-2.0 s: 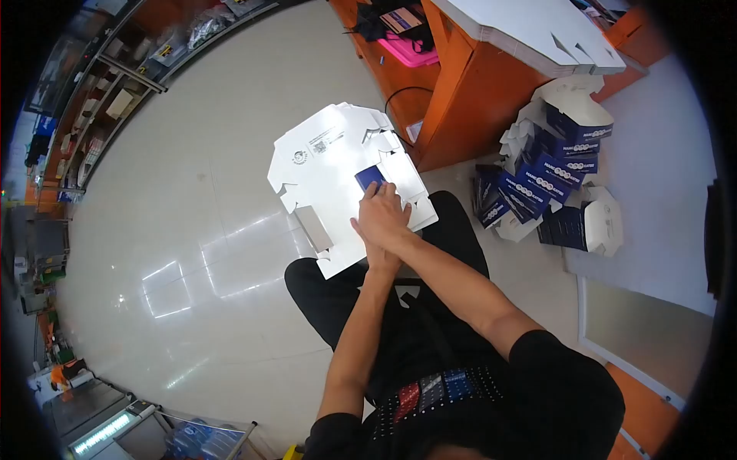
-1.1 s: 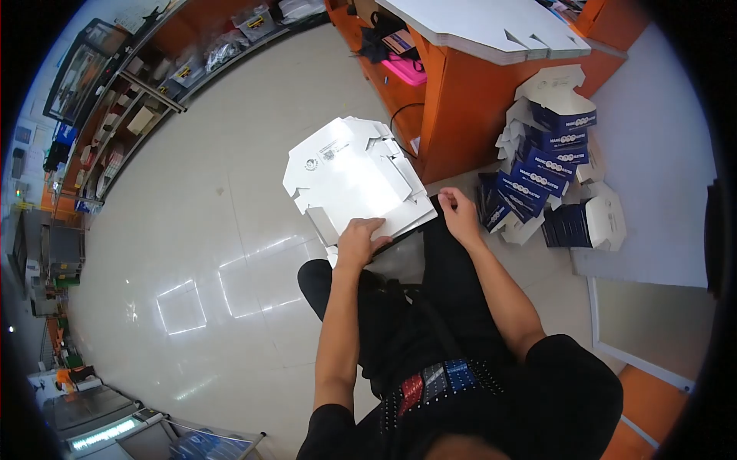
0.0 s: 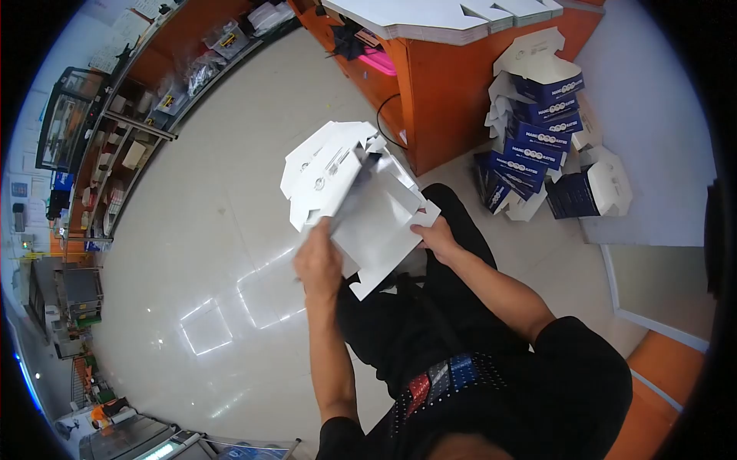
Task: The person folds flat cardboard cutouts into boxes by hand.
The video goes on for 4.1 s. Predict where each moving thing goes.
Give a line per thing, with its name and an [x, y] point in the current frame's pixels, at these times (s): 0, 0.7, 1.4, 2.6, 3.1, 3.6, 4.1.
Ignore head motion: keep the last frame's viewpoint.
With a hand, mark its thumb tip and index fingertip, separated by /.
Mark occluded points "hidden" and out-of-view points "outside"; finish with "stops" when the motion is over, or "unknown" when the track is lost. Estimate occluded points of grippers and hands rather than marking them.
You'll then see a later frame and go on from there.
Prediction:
white and blue cardboard box cutout: [366, 213] [401, 233] [384, 227] [324, 286] [355, 305] [369, 300] [382, 292]
left hand: [321, 240]/[326, 219] [422, 248]/[422, 240] [362, 239]/[376, 224] [396, 285]/[386, 271] [392, 295]/[392, 275] [394, 301]/[396, 273] [368, 309]/[376, 275]
right hand: [409, 228]/[410, 214] [441, 243]/[436, 228] [448, 292]/[433, 281] [413, 289]/[406, 258] [412, 300]/[401, 293] [406, 308]/[396, 299] [409, 313]/[399, 288]

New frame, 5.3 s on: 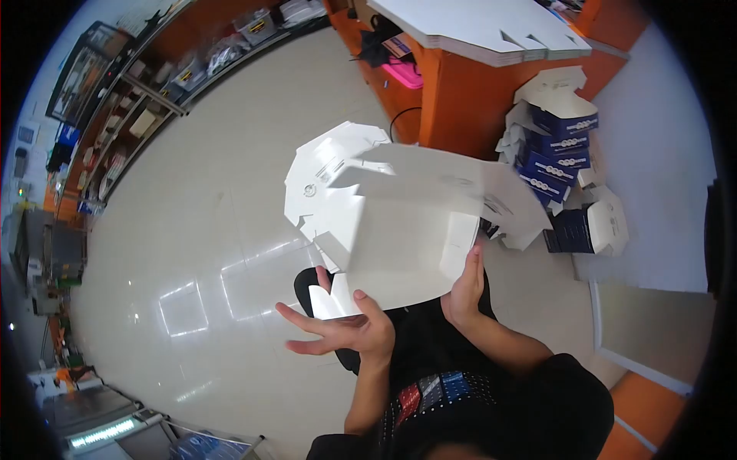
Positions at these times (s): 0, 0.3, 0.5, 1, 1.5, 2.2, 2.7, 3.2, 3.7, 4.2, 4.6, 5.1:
white and blue cardboard box cutout: [409, 236] [405, 251] [415, 264] [415, 260] [415, 271] [431, 264] [433, 257] [429, 261] [437, 271] [442, 267] [455, 269] [442, 266]
left hand: [357, 288]/[277, 321] [334, 294]/[278, 367] [358, 289]/[316, 310] [381, 310]/[397, 284] [399, 311]/[410, 285] [409, 289]/[396, 262] [412, 285]/[398, 259] [403, 287]/[389, 260] [406, 291]/[390, 268] [410, 292]/[395, 272] [410, 291]/[396, 268] [405, 280]/[392, 262]
right hand: [477, 248]/[461, 230] [423, 275]/[410, 271] [411, 295]/[397, 286] [419, 265]/[411, 249] [414, 288]/[405, 279] [435, 283]/[425, 267] [440, 284]/[445, 254] [438, 275]/[437, 266] [425, 292]/[427, 285] [434, 293]/[437, 284] [433, 299]/[436, 280] [421, 330]/[420, 292]

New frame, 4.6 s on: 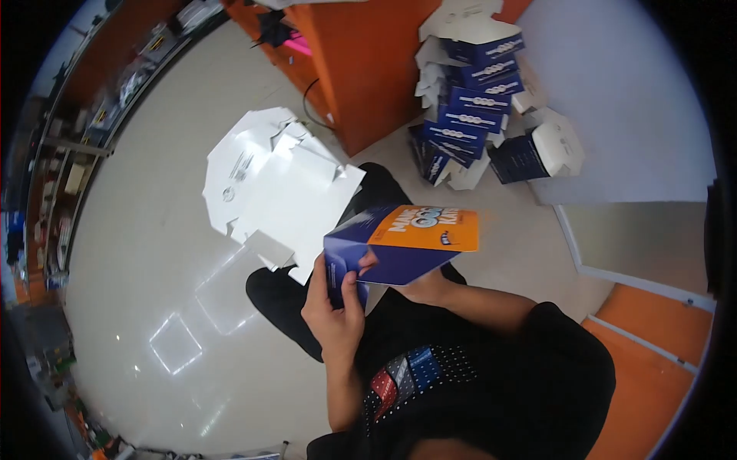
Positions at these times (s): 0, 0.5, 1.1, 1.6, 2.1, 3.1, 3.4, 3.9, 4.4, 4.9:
white and blue cardboard box cutout: [382, 239] [367, 240] [503, 25] [484, 23] [473, 19] stops
white and blue cardboard box cutout: [283, 190] [283, 190] [283, 190] [283, 190] [279, 184] [279, 193] [289, 208] [295, 202] [306, 213] [310, 215]
left hand: [342, 275]/[320, 254] [333, 265]/[318, 247] [326, 255]/[305, 241] [316, 257]/[305, 243] [314, 260]/[304, 248] [266, 273]/[266, 257] [275, 278]/[273, 264] [277, 299]/[275, 284] [301, 275]/[276, 269] [313, 252]/[301, 247]
right hand: [368, 278]/[364, 257] [365, 314]/[349, 276] [512, 75]/[496, 61] [488, 56]/[491, 35] [338, 183]/[337, 156] [365, 183]/[365, 175] [328, 221]/[336, 199] [370, 170]/[359, 176] [364, 208]/[348, 208] [349, 231]/[342, 227]

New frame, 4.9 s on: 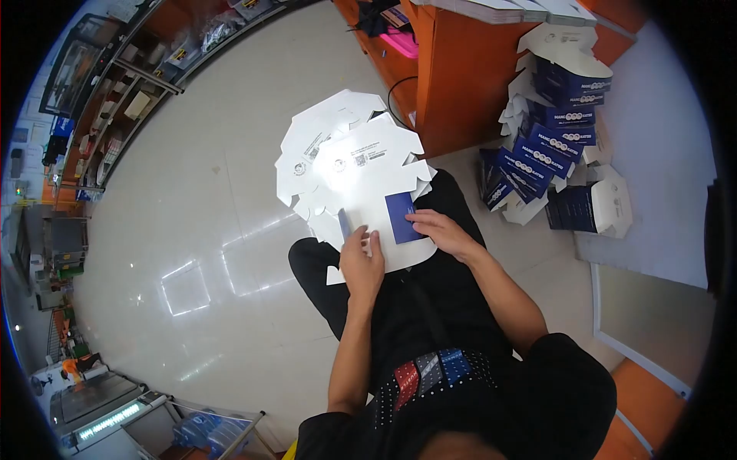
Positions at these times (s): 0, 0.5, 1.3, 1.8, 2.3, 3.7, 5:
white and blue cardboard box cutout: [374, 201] [377, 197] [354, 227] [343, 250] [349, 256] [344, 278] [367, 287]
left hand: [375, 234]/[364, 227] [385, 201]/[389, 191] [319, 236]/[343, 220] [313, 265]/[336, 245] [358, 272]/[380, 253] [408, 277]/[401, 259] [391, 265]/[382, 247]
right hand: [414, 225]/[406, 220] [423, 251]/[447, 204] [402, 304]/[387, 291] [400, 298]/[385, 286] [398, 280]/[393, 264] [398, 290]/[389, 277] [408, 281]/[400, 263]

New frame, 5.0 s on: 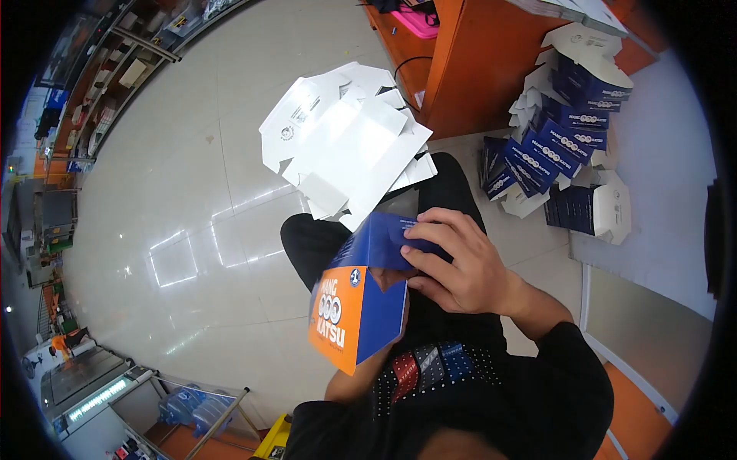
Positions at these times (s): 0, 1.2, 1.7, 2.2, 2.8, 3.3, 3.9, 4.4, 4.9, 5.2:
white and blue cardboard box cutout: [368, 276] [414, 232] [415, 216] [414, 216] [423, 229] [438, 219] [445, 235] [458, 230] [454, 230] [459, 236]
left hand: [395, 253]/[386, 232] [486, 291]/[484, 251] [361, 250]/[313, 225] [355, 255]/[324, 218] [385, 284]/[399, 243] [388, 273]/[407, 250] [422, 251]/[411, 214] [429, 243]/[423, 213] [427, 246]/[418, 219] [430, 252]/[418, 227]
right hand: [416, 273]/[409, 254] [487, 228]/[479, 206] [489, 217]/[474, 206] [455, 231]/[455, 242] [424, 237]/[419, 213] [440, 226]/[430, 222] [441, 253]/[430, 239] [485, 245]/[497, 204] [479, 238]/[470, 230] [457, 253]/[456, 244]

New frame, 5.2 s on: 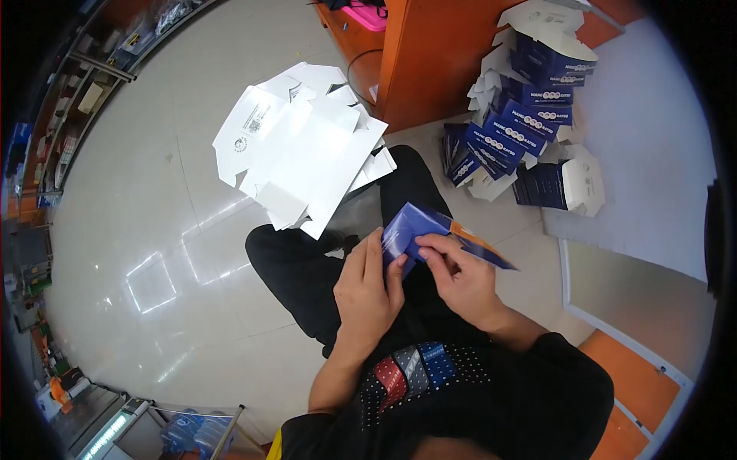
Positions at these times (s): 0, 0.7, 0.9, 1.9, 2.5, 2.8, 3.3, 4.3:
white and blue cardboard box cutout: [424, 233] [378, 218] [383, 218] [388, 223] [384, 227] [397, 216] [425, 221] [481, 199]
left hand: [395, 254]/[378, 229] [318, 231]/[310, 215] [323, 232]/[316, 217] [321, 239]/[314, 218] [320, 248]/[306, 214] [316, 247]/[305, 213] [309, 237]/[323, 214] [363, 212]/[352, 194]
right hand: [423, 252]/[421, 242] [477, 240]/[474, 231] [478, 241]/[474, 232] [461, 219]/[481, 193] [445, 209]/[439, 188] [433, 219]/[435, 186] [432, 289]/[441, 188] [502, 232]/[493, 222]

